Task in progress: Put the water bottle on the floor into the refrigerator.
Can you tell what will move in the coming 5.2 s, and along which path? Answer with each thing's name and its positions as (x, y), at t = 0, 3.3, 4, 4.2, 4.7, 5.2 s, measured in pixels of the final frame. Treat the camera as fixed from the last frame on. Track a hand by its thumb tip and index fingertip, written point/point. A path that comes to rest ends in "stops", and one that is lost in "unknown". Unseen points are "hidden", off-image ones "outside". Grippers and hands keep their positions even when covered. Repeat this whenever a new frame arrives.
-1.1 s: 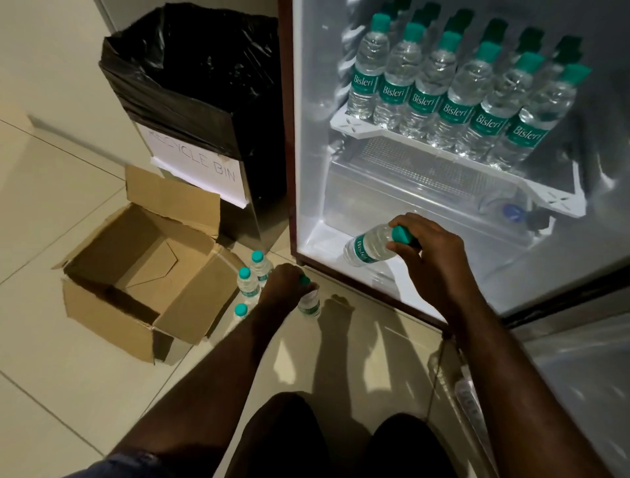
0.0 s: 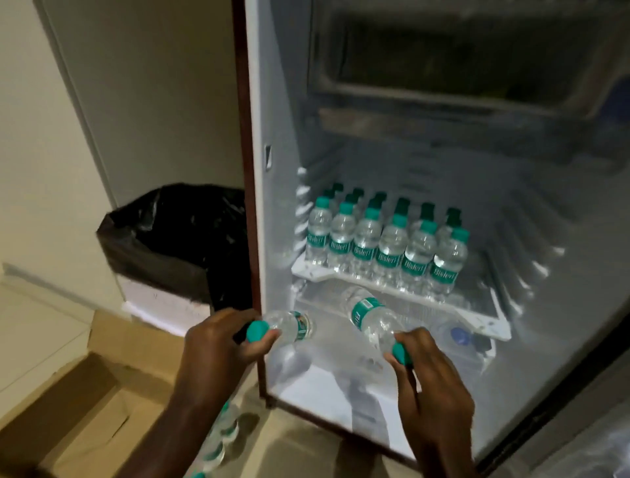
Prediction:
small water bottle with teal cap: (227, 422) (227, 422) (227, 422) (227, 422) (224, 409) (281, 434)
small water bottle with teal cap: (212, 450) (212, 450) (212, 450) (212, 450) (214, 431) (250, 447)
left hand: (278, 328)/(261, 319) (354, 174)/(355, 170) (210, 408)/(212, 394) (209, 430)/(203, 412) (208, 429)/(212, 421) (249, 435)/(247, 434)
right hand: (394, 351)/(398, 334) (363, 186)/(355, 169) (270, 363)/(265, 355) (230, 402)/(230, 393) (220, 409)/(218, 389) (287, 420)/(293, 408)

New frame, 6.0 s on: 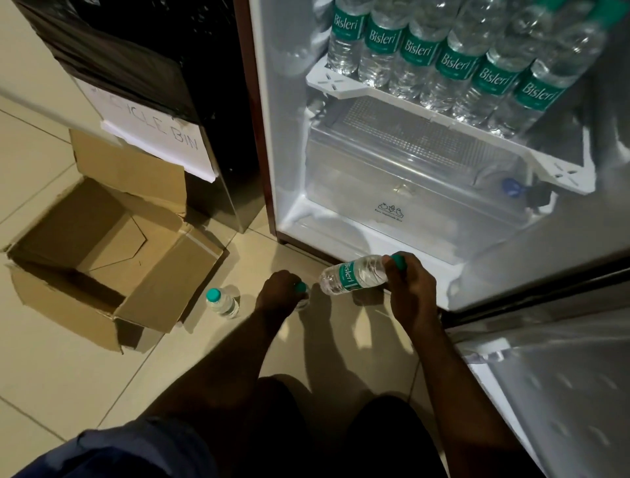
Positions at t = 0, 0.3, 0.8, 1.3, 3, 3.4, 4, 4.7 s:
small water bottle with teal cap: (358, 275) (363, 255) (431, 62) outside outside stops
small water bottle with teal cap: (301, 296) (301, 296) (301, 296) (301, 296) (301, 296) (301, 296) (301, 294) (352, 120)
left hand: (305, 292)/(297, 283) (305, 273)/(294, 257) (279, 74)/(250, 12) outside outside outside unknown
right hand: (387, 258)/(387, 264) (392, 249)/(391, 253) (476, 103)/(487, 92) outside outside (322, 177)/(325, 176) (303, 287)/(310, 276) (385, 98)/(396, 111)

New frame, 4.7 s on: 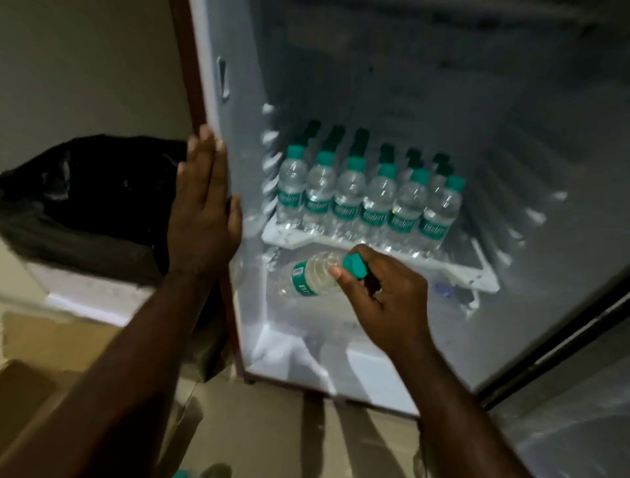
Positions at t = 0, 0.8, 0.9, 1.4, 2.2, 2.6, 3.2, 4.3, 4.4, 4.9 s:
small water bottle with teal cap: (317, 275) (399, 105) (396, 113) (394, 123) (391, 138) stops
small water bottle with teal cap: (181, 474) (181, 474) (181, 474) (181, 474) (181, 474) (181, 474) outside (234, 394) (251, 376) (367, 253)
left hand: (231, 194)/(213, 144) (239, 186)/(219, 132) (237, 188)/(219, 135) unknown
right hand: (341, 264)/(351, 268) (400, 95)/(415, 85) (391, 100)/(406, 97) unknown

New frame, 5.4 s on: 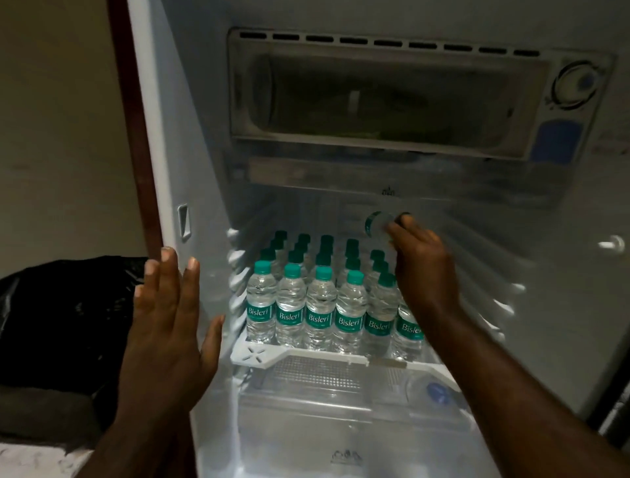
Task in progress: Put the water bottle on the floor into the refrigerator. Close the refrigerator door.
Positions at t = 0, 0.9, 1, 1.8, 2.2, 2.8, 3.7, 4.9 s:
small water bottle with teal cap: (382, 226) (374, 244) (374, 247) (380, 247) (380, 247) hidden hidden hidden
left hand: (219, 313)/(187, 257) (197, 311)/(170, 266) (198, 313)/(169, 268) (195, 313)/(177, 260) (237, 388)/(220, 315) unknown
right hand: (396, 250)/(389, 223) (375, 237)/(367, 244) (373, 241)/(367, 248) (363, 279)/(344, 257) (363, 400)/(351, 356) unknown

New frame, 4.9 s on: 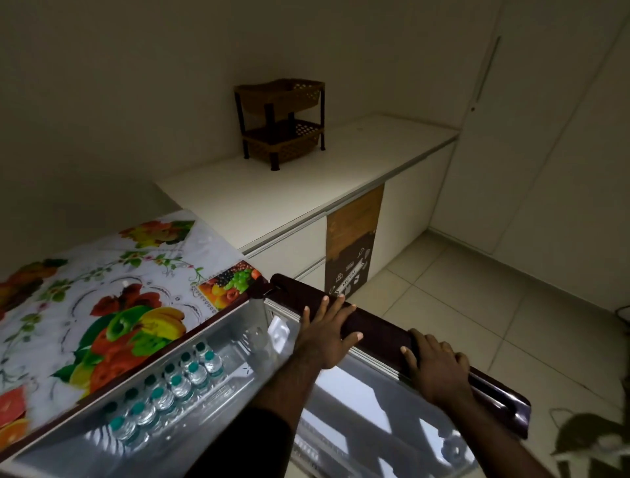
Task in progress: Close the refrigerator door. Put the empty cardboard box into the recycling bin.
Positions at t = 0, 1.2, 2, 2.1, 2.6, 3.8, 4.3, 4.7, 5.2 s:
maroon refrigerator door: (389, 399) (289, 442) (198, 471) (193, 457) (183, 419) (289, 377) stops
left hand: (358, 332)/(351, 303) outside outside outside/(79, 471) outside/(65, 425) outside outside outside outside
right hand: (405, 346)/(411, 330) (299, 472)/(295, 421) (156, 477)/(172, 418) (144, 469)/(164, 411) (119, 434)/(147, 389) outside outside outside outside

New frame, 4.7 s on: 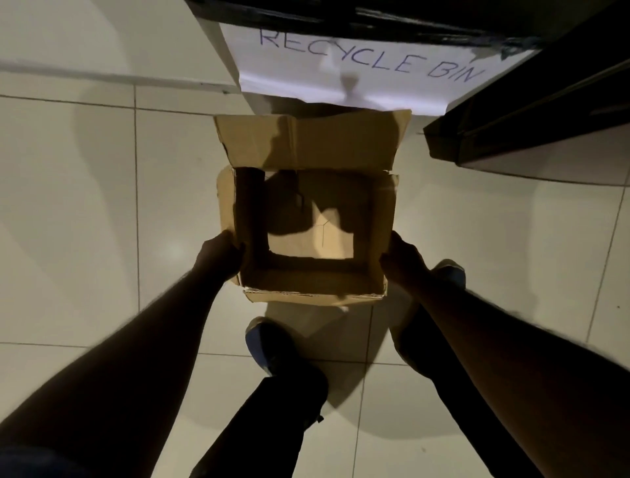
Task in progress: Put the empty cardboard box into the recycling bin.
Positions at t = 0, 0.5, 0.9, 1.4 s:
empty brown cardboard box: (310, 222) (370, 361) hidden hidden
left hand: (239, 244)/(237, 247) (218, 305)/(222, 308) unknown
right hand: (380, 252)/(385, 237) (448, 323)/(442, 322) unknown

